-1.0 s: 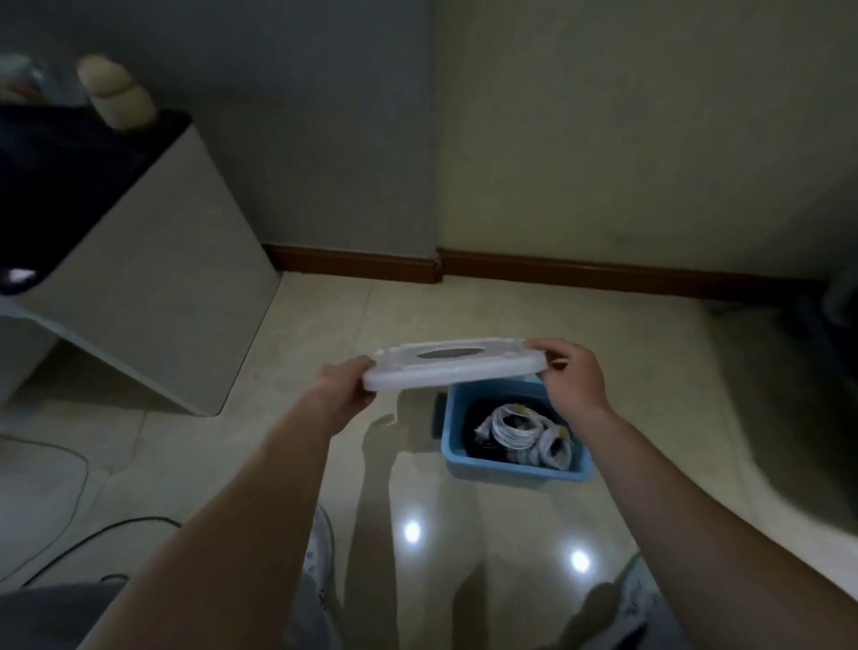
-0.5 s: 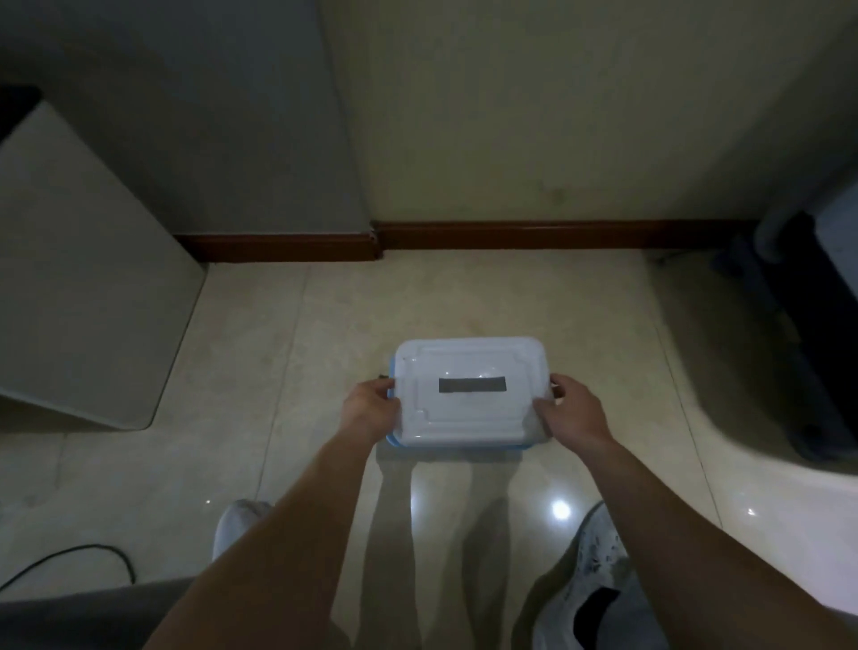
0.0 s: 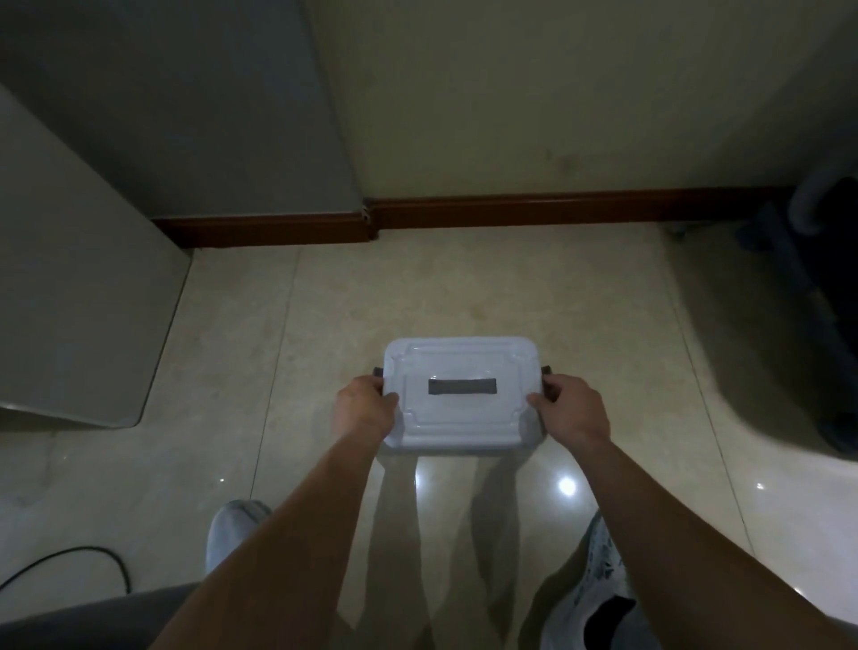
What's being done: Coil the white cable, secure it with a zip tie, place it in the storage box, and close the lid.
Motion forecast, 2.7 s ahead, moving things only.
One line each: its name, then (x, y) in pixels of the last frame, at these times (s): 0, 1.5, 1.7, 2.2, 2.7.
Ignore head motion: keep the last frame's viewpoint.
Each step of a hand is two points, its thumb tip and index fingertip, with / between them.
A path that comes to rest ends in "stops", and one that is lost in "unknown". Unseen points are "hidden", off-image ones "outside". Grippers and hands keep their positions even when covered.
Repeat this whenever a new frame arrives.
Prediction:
white plastic lid with gray handle: (463, 391) (362, 360) (313, 332) (254, 256) (236, 245)
blue plastic storage box: (463, 405) (366, 374) (318, 347) (259, 273) (242, 263)
left hand: (390, 392)/(385, 385) (344, 406)/(320, 368) (286, 371)/(278, 353) (228, 298)/(220, 284) (231, 287)/(214, 277)
right hand: (530, 395)/(537, 381) (405, 420)/(416, 356) (361, 374)/(368, 324) (294, 289)/(303, 251) (291, 277)/(301, 246)

